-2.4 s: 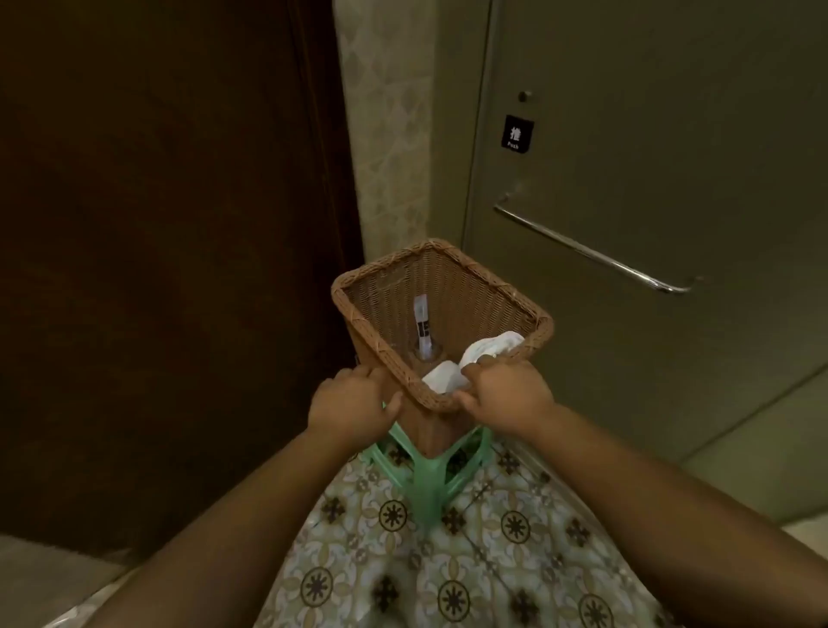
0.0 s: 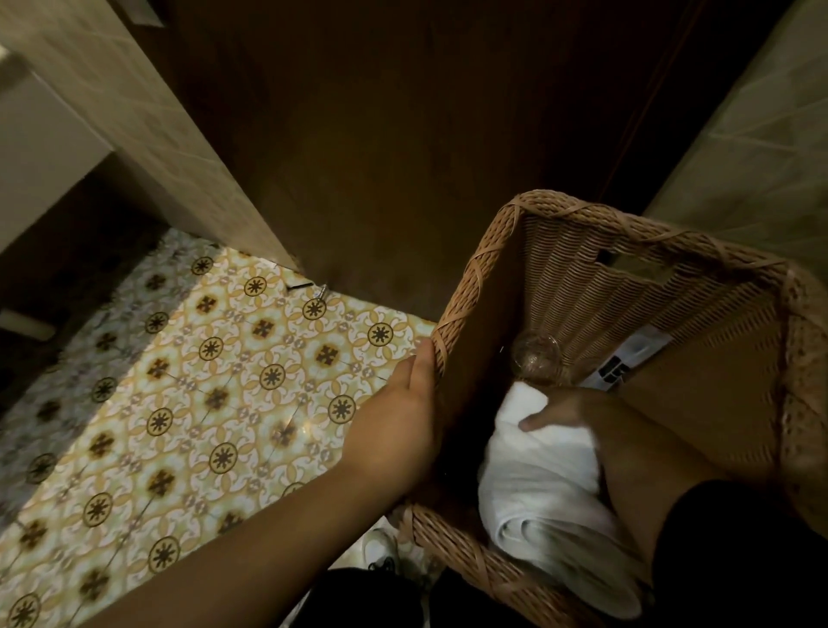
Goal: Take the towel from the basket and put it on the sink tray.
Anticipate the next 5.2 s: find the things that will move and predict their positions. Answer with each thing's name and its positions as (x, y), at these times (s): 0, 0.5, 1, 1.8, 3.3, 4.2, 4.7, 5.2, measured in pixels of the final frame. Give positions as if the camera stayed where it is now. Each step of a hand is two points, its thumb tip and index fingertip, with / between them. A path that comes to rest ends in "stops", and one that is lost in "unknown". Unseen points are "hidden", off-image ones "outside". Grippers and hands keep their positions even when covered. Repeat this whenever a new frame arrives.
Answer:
rolled white towel: (550, 499) (590, 473) hidden hidden outside outside outside outside
left hand: (434, 402)/(420, 328) (427, 403)/(419, 333) (486, 417)/(464, 302) outside outside outside outside outside
right hand: (513, 431)/(524, 402) (584, 362)/(624, 292) unknown

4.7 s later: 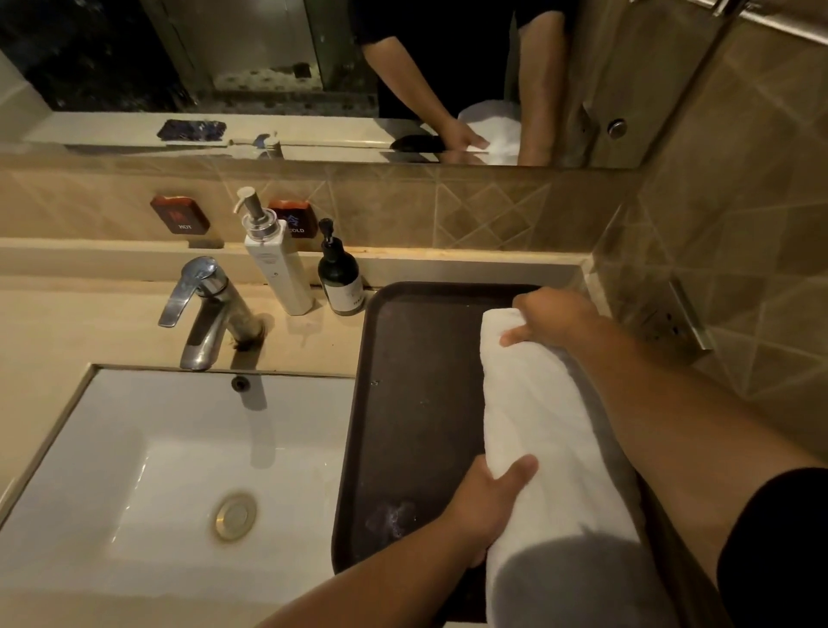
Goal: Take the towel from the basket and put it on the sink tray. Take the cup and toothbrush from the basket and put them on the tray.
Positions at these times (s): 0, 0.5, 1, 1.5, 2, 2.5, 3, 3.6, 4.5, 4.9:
left hand: (534, 455)/(532, 454) (522, 476)/(489, 440) (606, 557)/(573, 471) (482, 454)/(442, 381) (213, 501)/(202, 408) outside unknown
right hand: (496, 340)/(517, 315) (512, 319)/(527, 291) (510, 349)/(522, 315) (486, 345)/(500, 310) (301, 472)/(339, 382) outside unknown

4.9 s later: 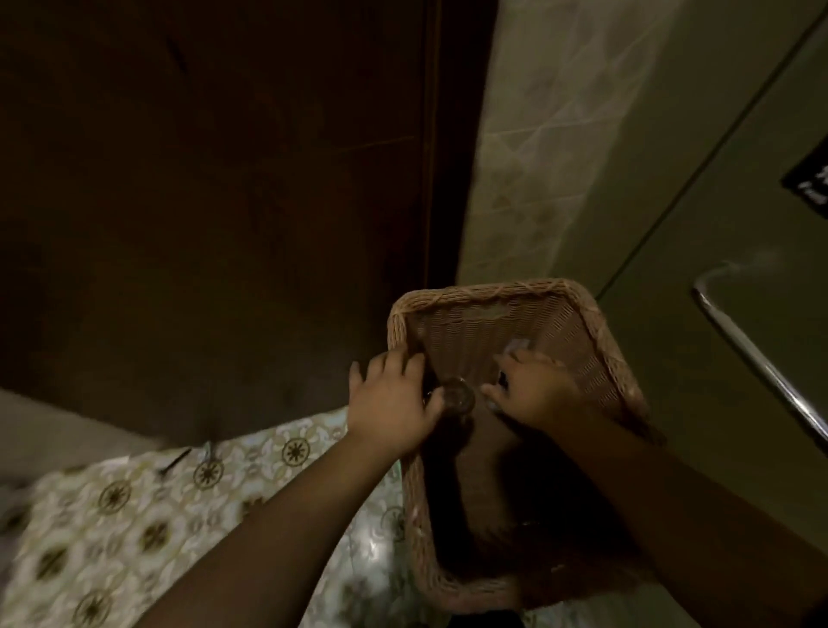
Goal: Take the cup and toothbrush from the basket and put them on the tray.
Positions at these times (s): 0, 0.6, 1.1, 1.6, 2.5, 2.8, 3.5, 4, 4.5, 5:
clear plastic cup: (455, 398) (466, 387) (461, 390) (474, 367) outside outside outside outside outside outside
clear plastic cup: hidden (507, 391) (497, 388) (524, 375) outside outside outside outside outside outside
toothbrush in white wrapper: (512, 356) (512, 356) (507, 369) (536, 342) outside outside outside outside outside outside
left hand: (441, 387)/(420, 350) (483, 396)/(441, 376) (471, 405)/(434, 372) (491, 383)/(440, 336) outside outside outside outside outside outside
right hand: (482, 383)/(496, 354) (507, 404)/(524, 383) (480, 407)/(488, 373) (508, 393)/(519, 345) outside outside outside outside outside outside

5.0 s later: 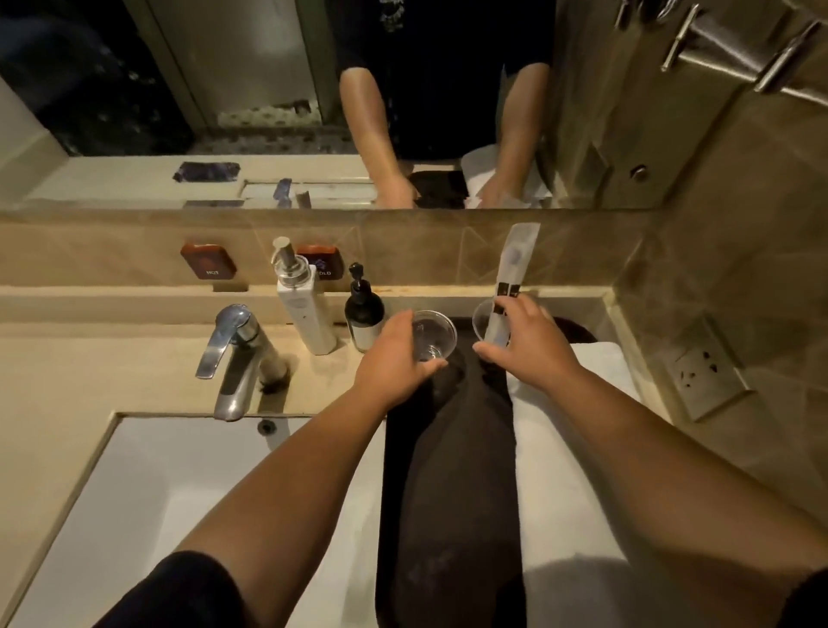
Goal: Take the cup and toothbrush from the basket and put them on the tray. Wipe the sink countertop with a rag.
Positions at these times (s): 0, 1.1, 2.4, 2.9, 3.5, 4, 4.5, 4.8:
toothbrush in white wrapper: (510, 285) (505, 294) (441, 500) (441, 504) (437, 493) (431, 517) stops
left hand: (449, 362)/(418, 316) (451, 343)/(417, 287) (430, 515)/(426, 528) (435, 525)/(428, 498) (455, 591)/(453, 521) (417, 500)/(408, 454) (165, 536)/(126, 452) outside
right hand: (474, 341)/(496, 295) (478, 324)/(493, 289) (439, 464)/(447, 484) (434, 469)/(453, 450) (443, 502)/(434, 466) (432, 474)/(429, 433) (219, 539)/(243, 424) outside

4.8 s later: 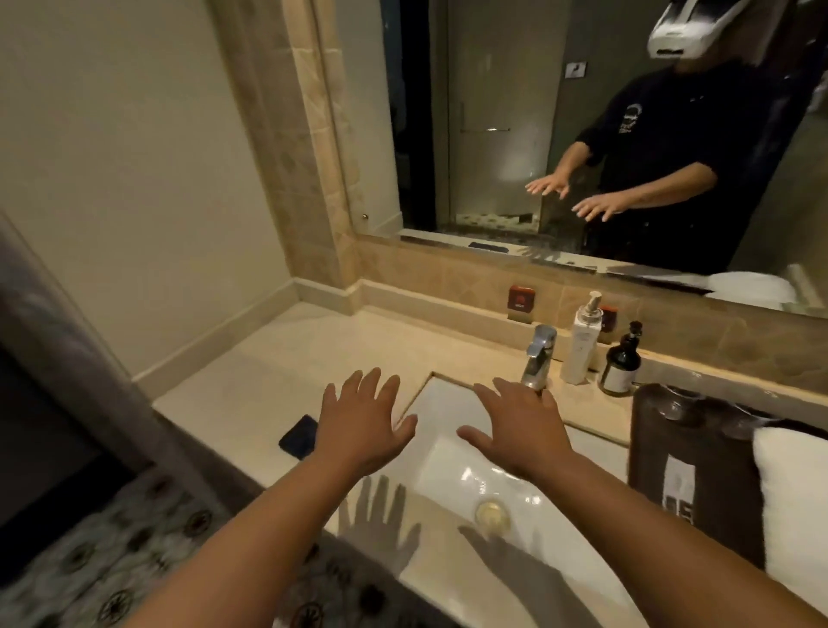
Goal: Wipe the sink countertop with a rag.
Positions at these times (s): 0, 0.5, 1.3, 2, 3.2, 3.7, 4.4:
dark blue rag: (301, 438) (301, 438) (301, 438) (318, 446) (372, 328) (318, 397) (302, 419)
left hand: (411, 412)/(393, 370) (292, 425)/(283, 384) (258, 369)/(258, 345) (269, 373)/(264, 359) stops
right hand: (458, 425)/(476, 380) (353, 425)/(382, 384) (294, 400)/(318, 373) (292, 466)/(312, 434) (356, 330)/(357, 322) (296, 403)/(295, 390) (306, 395)/(293, 400)

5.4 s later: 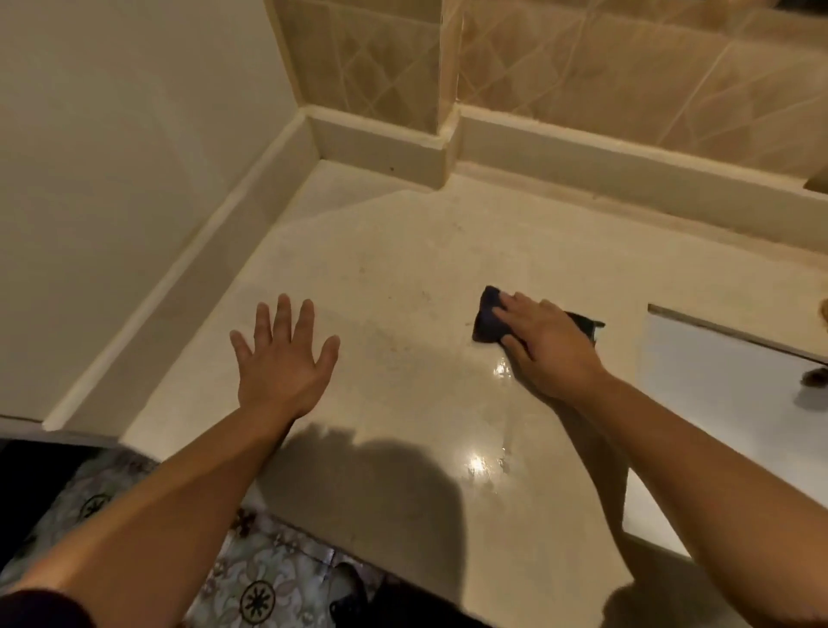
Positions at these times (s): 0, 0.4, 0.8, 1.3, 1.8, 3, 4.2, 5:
dark blue rag: (530, 324) (488, 560) (493, 570) (584, 232) (596, 365) outside outside (507, 430)
left hand: (331, 338)/(302, 301) (331, 339)/(304, 303) (330, 337)/(303, 302) (329, 338)/(300, 301) (332, 338)/(300, 302) (332, 340)/(302, 304) (334, 529)/(383, 417) (422, 400)/(432, 411)
right hand: (506, 337)/(497, 312) (454, 608)/(436, 548) (508, 525)/(458, 520) (581, 236)/(575, 224) (569, 376)/(561, 348) outside (363, 596)/(358, 573) (569, 443)/(553, 440)

